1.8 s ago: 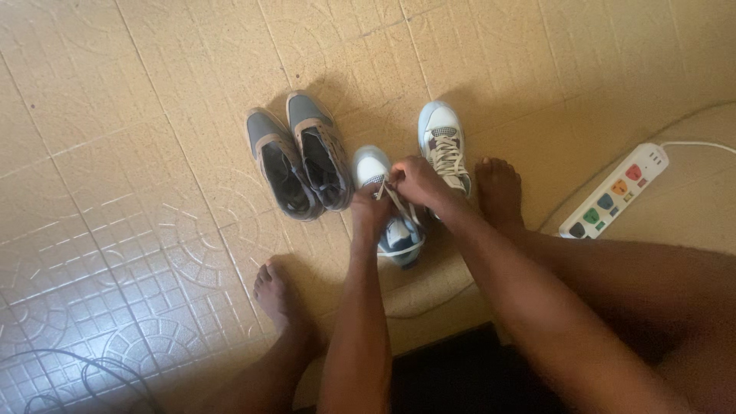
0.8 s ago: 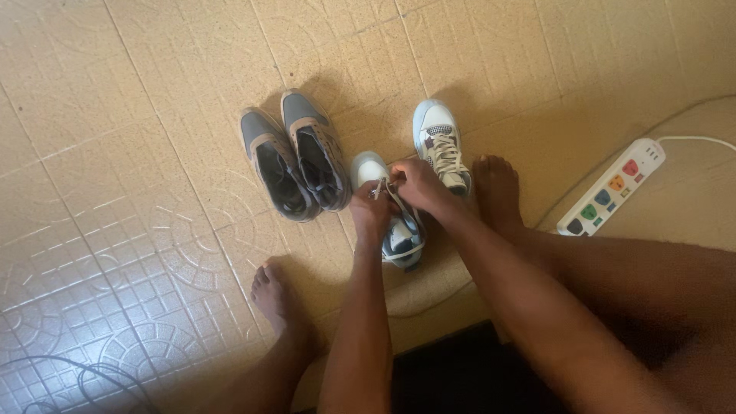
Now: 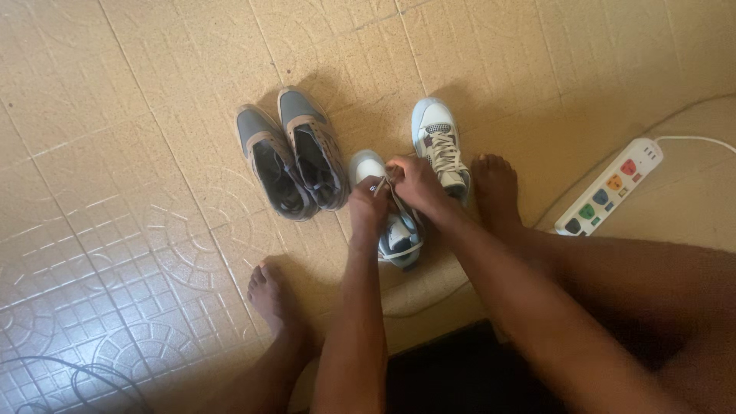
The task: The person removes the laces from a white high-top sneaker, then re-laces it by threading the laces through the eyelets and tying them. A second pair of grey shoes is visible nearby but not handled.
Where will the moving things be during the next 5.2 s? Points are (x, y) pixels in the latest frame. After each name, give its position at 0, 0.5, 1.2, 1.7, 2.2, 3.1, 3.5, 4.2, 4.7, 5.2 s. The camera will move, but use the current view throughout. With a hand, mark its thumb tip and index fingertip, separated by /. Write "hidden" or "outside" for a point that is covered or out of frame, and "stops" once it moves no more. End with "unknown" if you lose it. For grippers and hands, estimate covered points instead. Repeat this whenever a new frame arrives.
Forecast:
white flat shoelace: (381, 186) (374, 190) (371, 201) (369, 204) (369, 207) (359, 206) (335, 198) (354, 172) (345, 167) (344, 168)
left hand: (387, 184)/(387, 183) (376, 192)/(377, 192) (375, 196)/(376, 196) (372, 207)/(371, 202) (374, 207)/(372, 202) (343, 201)/(350, 193) (267, 213)/(286, 198) (344, 175)/(349, 176) (341, 174)/(348, 168) (343, 172)/(345, 174)
right hand: (393, 179)/(388, 168) (385, 186)/(378, 178) (387, 194)/(386, 190) (385, 196)/(386, 196) (382, 200)/(382, 199) (390, 186)/(384, 183) (387, 192)/(381, 184) (369, 170)/(357, 161) (355, 170)/(352, 170) (353, 173)/(348, 167)

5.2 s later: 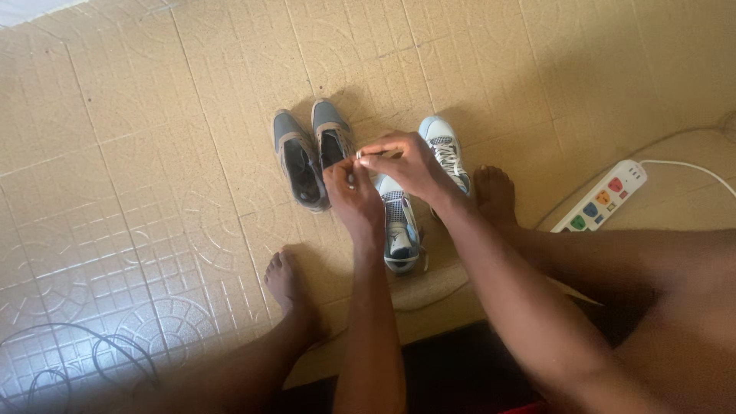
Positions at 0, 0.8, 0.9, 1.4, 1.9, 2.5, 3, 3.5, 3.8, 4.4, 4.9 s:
white and light-blue high-top sneaker: (397, 221) (397, 221) (397, 221) (400, 222) (390, 212) (399, 213) (401, 206) (401, 206) (426, 280) stops
white flat shoelace: (359, 159) (372, 180) (371, 188) (370, 209) (446, 277) (395, 215) (449, 194) (433, 198) (442, 172) (429, 124) (453, 158)
left hand: (358, 163)/(360, 166) (375, 211)/(376, 205) (384, 224)/(377, 224) (392, 221)/(390, 215) (406, 231)/(393, 218) (410, 226)/(388, 196) (414, 215)/(389, 188) (392, 191)/(383, 177) (397, 127)/(414, 119) (368, 99)/(375, 89) (400, 87)/(398, 79)
right hand: (367, 162)/(363, 158) (370, 148)/(364, 147) (367, 156)/(362, 158) (334, 176)/(333, 183) (422, 220)/(420, 237) (407, 157)/(403, 171) (471, 52)/(445, 67) (472, 115)/(467, 120) (452, 119)/(438, 120) (506, 40)/(488, 55) (452, 100)/(439, 90)

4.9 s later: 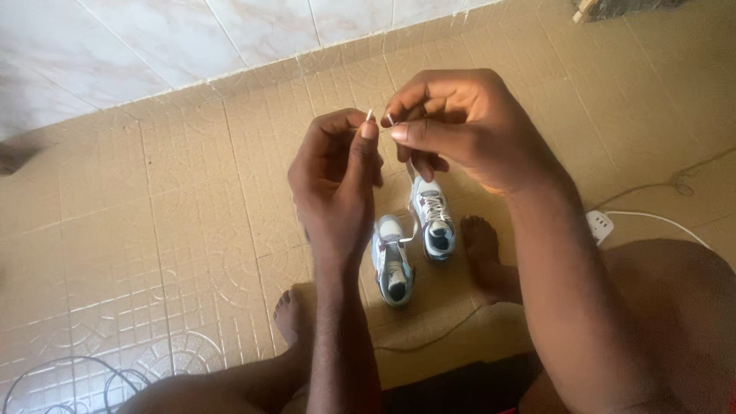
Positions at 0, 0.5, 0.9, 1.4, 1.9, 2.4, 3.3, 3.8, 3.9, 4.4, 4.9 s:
white flat shoelace: (407, 173) (377, 176) (380, 171) (392, 156) (387, 166) (384, 163) (396, 162) (404, 143) (406, 139) (385, 179) (412, 201)
left hand: (370, 128)/(370, 125) (373, 134)/(370, 126) (367, 131)/(369, 127) (334, 175)/(338, 168) (386, 263)/(389, 244) (388, 260)/(379, 234) (386, 264)/(385, 243) (392, 265)/(387, 236) (393, 264)/(388, 241) (382, 260)/(369, 242) (378, 261)/(378, 263)
right hand: (402, 134)/(394, 129) (385, 125)/(385, 127) (376, 122)/(379, 128) (404, 91)/(400, 101) (396, 91)/(392, 92) (397, 93)/(393, 94) (411, 81)/(408, 93) (420, 74)/(412, 77) (424, 77)/(413, 84) (382, 134)/(387, 141) (402, 114)/(402, 118)

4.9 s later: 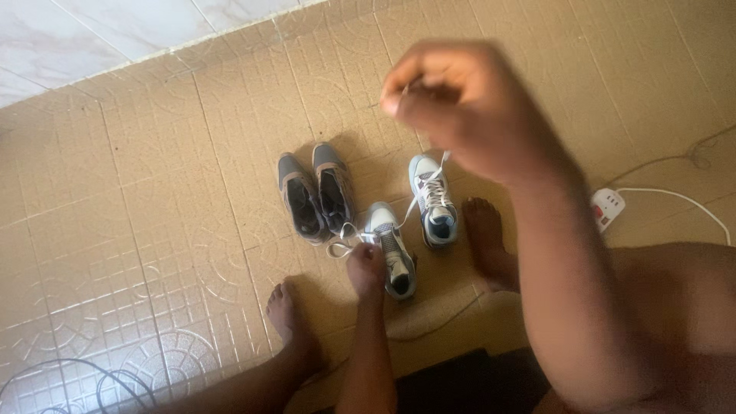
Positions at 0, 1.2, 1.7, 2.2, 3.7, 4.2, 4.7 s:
white and light-blue high-top sneaker: (392, 252) (390, 225) (367, 310) (339, 302) (329, 373) (333, 378) (345, 383)
white flat shoelace: (408, 210) (394, 188) (397, 209) (360, 274) (362, 264) (383, 256) (370, 264)
left hand: (375, 249)/(376, 250) (395, 198)/(387, 208) (350, 232)/(358, 234) (295, 231)/(283, 218) (257, 204)/(310, 185) (282, 210)/(329, 194) (251, 214)/(293, 187)
right hand: (395, 107)/(394, 112) (386, 178)/(386, 177) (407, 216)/(401, 211) (383, 259)/(383, 256) (386, 256)/(381, 245) (397, 266)/(406, 269) (401, 262)/(396, 266)

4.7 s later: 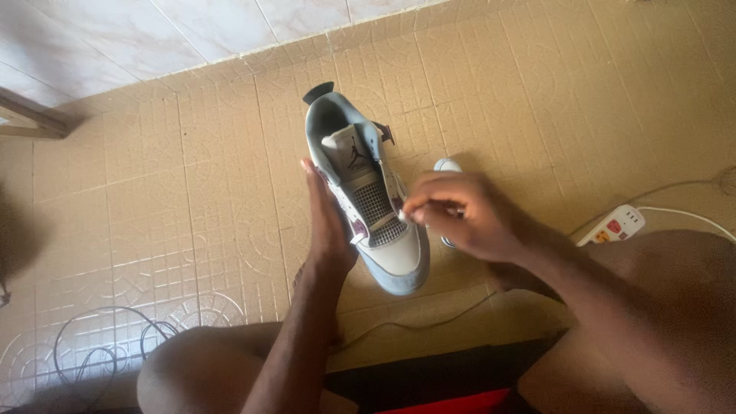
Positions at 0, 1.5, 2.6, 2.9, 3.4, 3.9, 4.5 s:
white and light-blue high-top sneaker: (366, 194) (364, 183) (361, 178) (359, 178) (352, 180) (339, 173) (357, 191)
white flat shoelace: (391, 216) (410, 208) (411, 209) (400, 228) (406, 224) (392, 217) (391, 210)
left hand: (299, 167)/(332, 161) (319, 165)/(334, 154) (331, 165)/(331, 154) (331, 165)/(331, 152) (328, 178)/(340, 162) (317, 174)/(324, 158) (294, 174)/(345, 159)
right hand: (417, 216)/(413, 220) (424, 195)/(419, 191) (425, 189)/(419, 169) (416, 203)/(409, 191) (412, 201)/(409, 205) (391, 276)/(383, 270) (433, 166)/(418, 170)

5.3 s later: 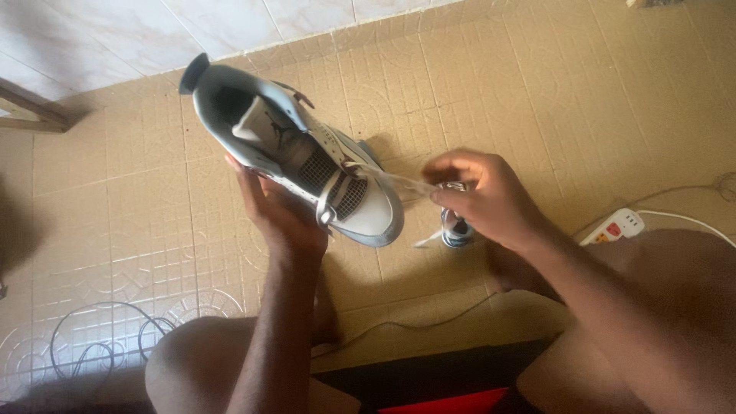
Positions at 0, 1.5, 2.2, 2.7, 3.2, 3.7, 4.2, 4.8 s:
white and light-blue high-top sneaker: (299, 155) (278, 149) (356, 164) (370, 152) (373, 154) (373, 163) stops
white flat shoelace: (385, 176) (385, 213) (382, 213) (395, 182) (383, 169) (389, 177) (384, 173) (374, 168)
left hand: (234, 169)/(270, 144) (216, 172)/(251, 160) (301, 158)/(340, 153) (383, 184)/(372, 179) (298, 168)/(289, 159) (355, 167)/(352, 173) (369, 181)/(361, 165) (329, 170)/(329, 174)
right hand: (434, 198)/(427, 180) (431, 262)/(429, 270) (403, 214)/(398, 159) (405, 197)/(416, 140) (414, 196)/(423, 141) (412, 198)/(422, 146) stops

